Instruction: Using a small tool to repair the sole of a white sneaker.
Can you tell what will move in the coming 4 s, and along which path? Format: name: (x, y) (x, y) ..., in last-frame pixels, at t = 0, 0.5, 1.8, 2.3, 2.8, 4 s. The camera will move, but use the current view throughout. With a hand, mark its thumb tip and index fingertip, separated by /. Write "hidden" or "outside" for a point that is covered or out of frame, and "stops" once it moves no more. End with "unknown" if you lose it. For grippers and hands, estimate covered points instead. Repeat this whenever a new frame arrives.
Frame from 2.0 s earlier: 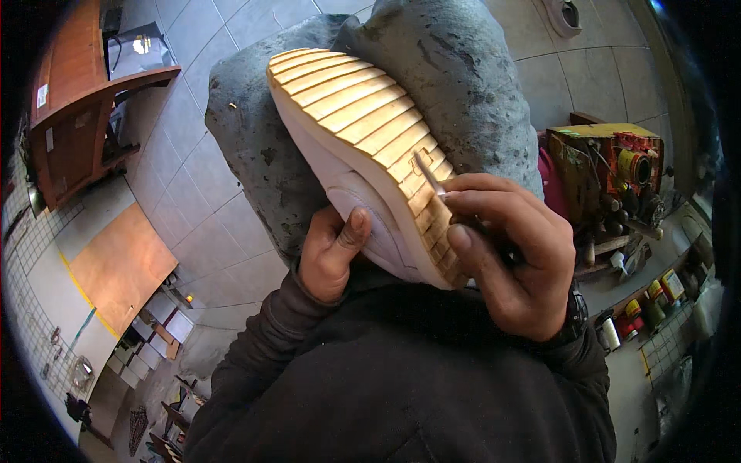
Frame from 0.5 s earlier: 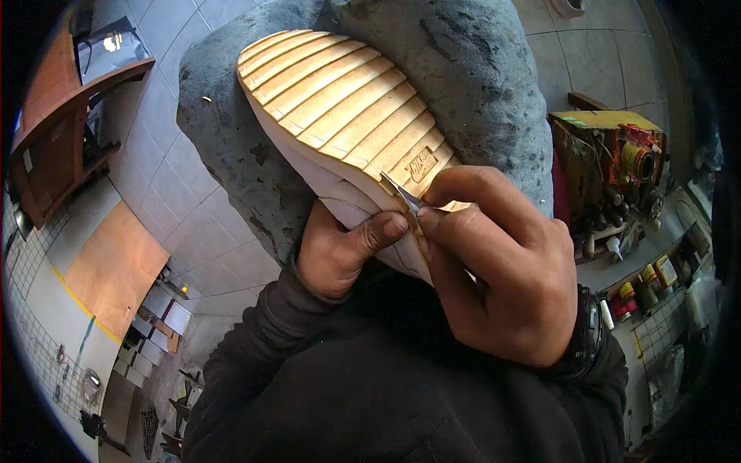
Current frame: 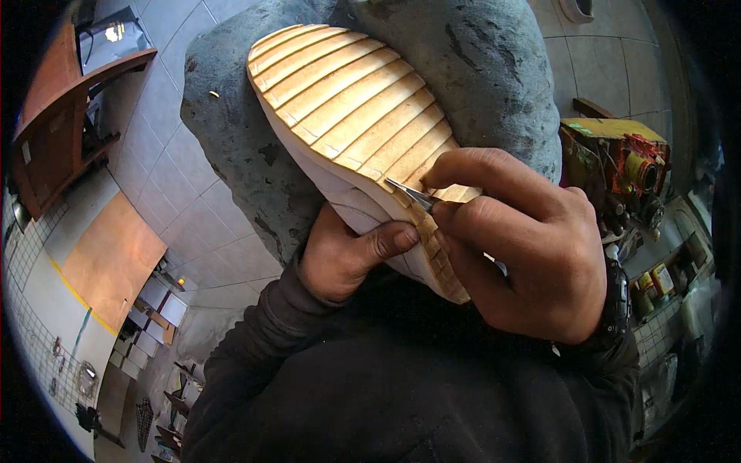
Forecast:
white sneaker with tan sole: (361, 145) (357, 142) (350, 131) (349, 124) (349, 117) (346, 106)
small metal blade tool: (419, 198) (407, 191) (379, 177) (361, 169) (353, 163) (313, 135)
left hand: (417, 232)/(408, 166) (415, 230)/(405, 162) (410, 229)/(402, 162) (409, 218)/(393, 165) (414, 211)/(400, 157) (417, 223)/(432, 182)
right hand: (461, 232)/(458, 226) (443, 230)/(443, 222) (425, 212)/(429, 203) (400, 209)/(405, 201) (396, 201)/(397, 190) (348, 179)/(358, 174)

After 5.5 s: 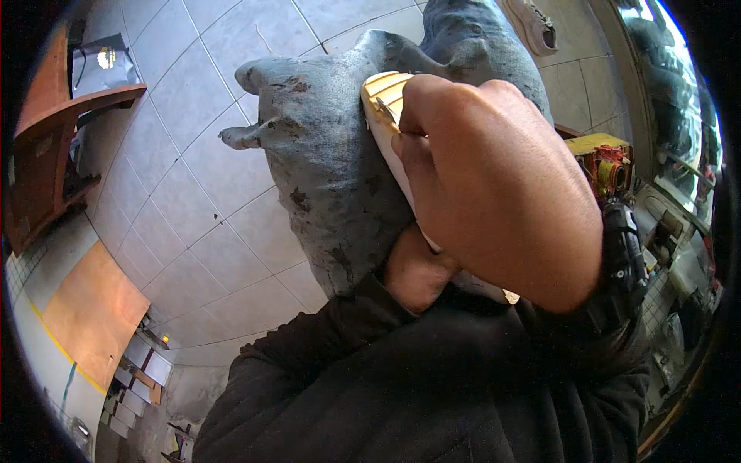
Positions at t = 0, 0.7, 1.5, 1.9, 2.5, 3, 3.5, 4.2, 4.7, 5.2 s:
white sneaker with tan sole: (391, 133) (446, 198) (540, 373) (566, 353) (561, 351) (471, 238) (325, 159) (415, 169) (464, 207) (471, 219)
small metal blade tool: (388, 113) (499, 127) (538, 302) (536, 372) (547, 393) (618, 135) hidden hidden hidden hidden
left hand: (476, 246)/(477, 230) (479, 266)/(472, 226) (498, 438)/(531, 301) (520, 420)/(570, 305) (527, 407)/(559, 301) (436, 297)/(355, 98) (224, 127)/(265, 95) (431, 88)/(379, 38) (407, 244)/(439, 155) (441, 268)/(482, 231)
right hand: (410, 142)/(431, 142) (445, 155)/(494, 37) (546, 353)/(571, 343) (543, 374)/(564, 383) (553, 387)/(569, 394) (606, 139)/(626, 108) (614, 242)/(626, 233) (607, 233)/(618, 222) (446, 253)/(454, 202) (497, 249)/(505, 233)

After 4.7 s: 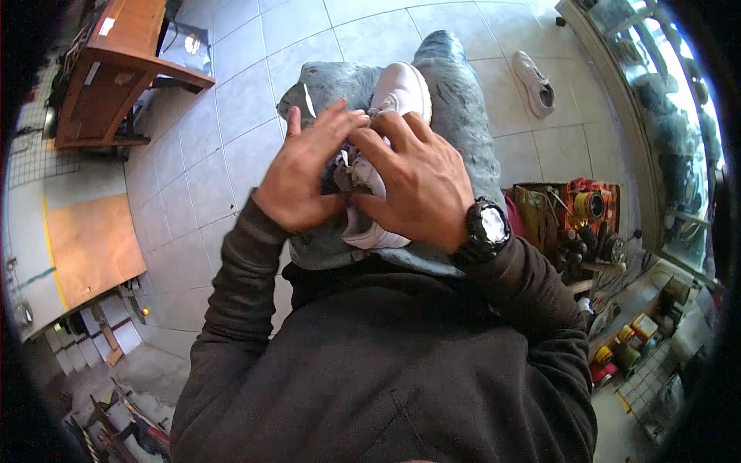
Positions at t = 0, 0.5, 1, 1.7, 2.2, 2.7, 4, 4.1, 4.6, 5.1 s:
white sneaker with tan sole: (380, 156) (388, 169) (392, 173) (393, 172) (391, 171) (390, 175) (390, 174) (392, 175) (392, 174) (386, 169)
left hand: (342, 192)/(363, 116) (364, 217)/(387, 169) (389, 223)/(380, 193) (382, 187)/(377, 180) (377, 196)/(386, 173) (351, 182)/(348, 175) (361, 218)/(375, 190) (363, 221)/(378, 193) (368, 219)/(370, 188) (292, 223)/(318, 160)
right hand: (363, 192)/(355, 130) (419, 214)/(417, 186) (429, 219)/(437, 198) (426, 186)/(428, 172) (420, 213)/(407, 155) (433, 212)/(425, 190) (475, 235)/(467, 215) (477, 218)/(468, 211) (512, 226)/(488, 191) (422, 205)/(427, 148)

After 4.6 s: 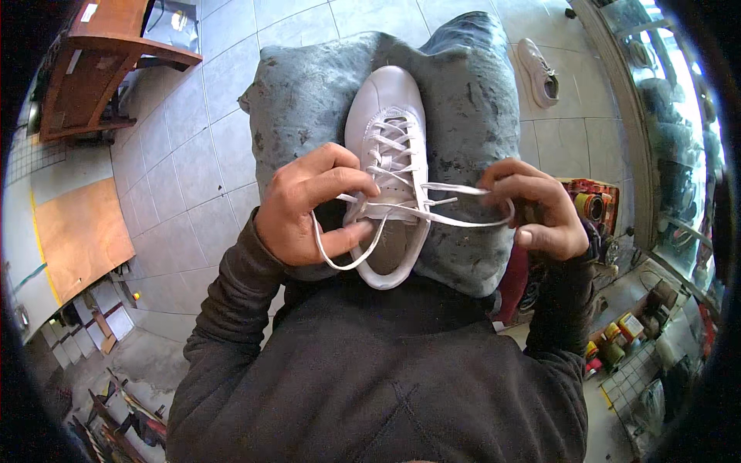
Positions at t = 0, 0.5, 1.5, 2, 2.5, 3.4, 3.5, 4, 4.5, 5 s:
left hand: (360, 224)/(364, 192) (277, 239)/(305, 163) (366, 187)/(356, 167) (368, 161)/(355, 139) (384, 189)/(381, 172) (375, 204)/(395, 153) (378, 206)/(397, 154) (359, 207)/(380, 161) (343, 204)/(365, 173) (384, 169)/(382, 154)
right hand: (517, 245)/(492, 200) (421, 217)/(432, 155) (413, 193)/(415, 178) (438, 169)/(439, 153) (428, 186)/(415, 161) (470, 157)/(474, 142) (461, 158)/(471, 130) (444, 222)/(459, 196) (425, 226)/(435, 183) (421, 169)/(419, 152)

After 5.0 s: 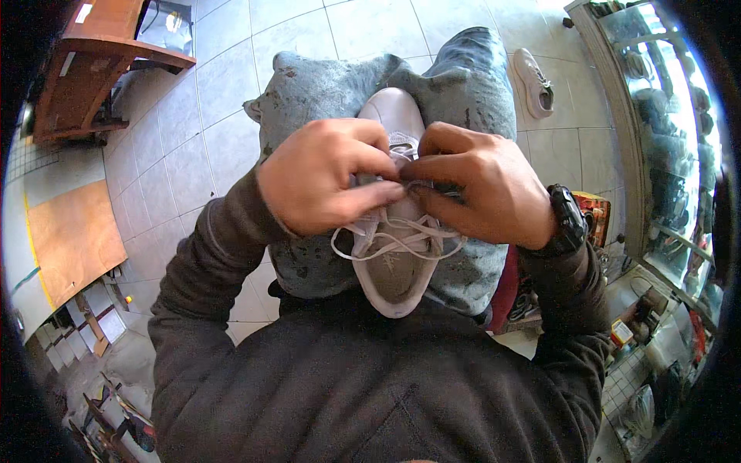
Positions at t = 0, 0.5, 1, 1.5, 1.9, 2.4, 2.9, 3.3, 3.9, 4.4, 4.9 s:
left hand: (388, 195)/(386, 179) (385, 192)/(382, 178) (376, 181)/(377, 181) (379, 204)/(354, 189) (374, 199)/(371, 183) (369, 216)/(375, 176) (347, 260)/(343, 206) (374, 194)/(379, 158) (354, 201)/(362, 169) (363, 252)/(377, 209) (350, 284)/(357, 200)
right hand: (423, 196)/(422, 178) (443, 191)/(434, 182) (432, 213)/(447, 187) (425, 212)/(443, 187) (427, 196)/(432, 179) (441, 260)/(436, 190) (442, 262)/(444, 207) (420, 191)/(411, 149) (442, 208)/(423, 166) (445, 245)/(443, 209) (440, 271)/(446, 203)

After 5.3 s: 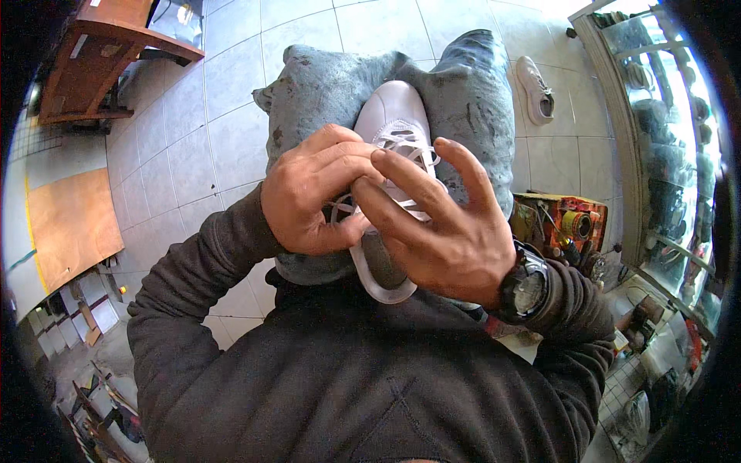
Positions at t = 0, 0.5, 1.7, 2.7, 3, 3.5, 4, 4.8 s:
grey insole: (384, 262) (384, 262) hidden hidden hidden hidden hidden (383, 244)
left hand: (367, 217)/(375, 169) (382, 292)/(376, 261) (370, 243)/(389, 216) (363, 231)/(382, 215) (372, 229)/(381, 215) (375, 230)/(387, 215) (371, 236)/(373, 220) (354, 247)/(357, 220)
right hand: (395, 235)/(383, 223) (424, 135)/(424, 117) (379, 182)/(391, 145) (369, 190)/(381, 152) (376, 194)/(387, 148) (439, 161)/(434, 124) (402, 233)/(407, 133) (415, 224)/(404, 140)

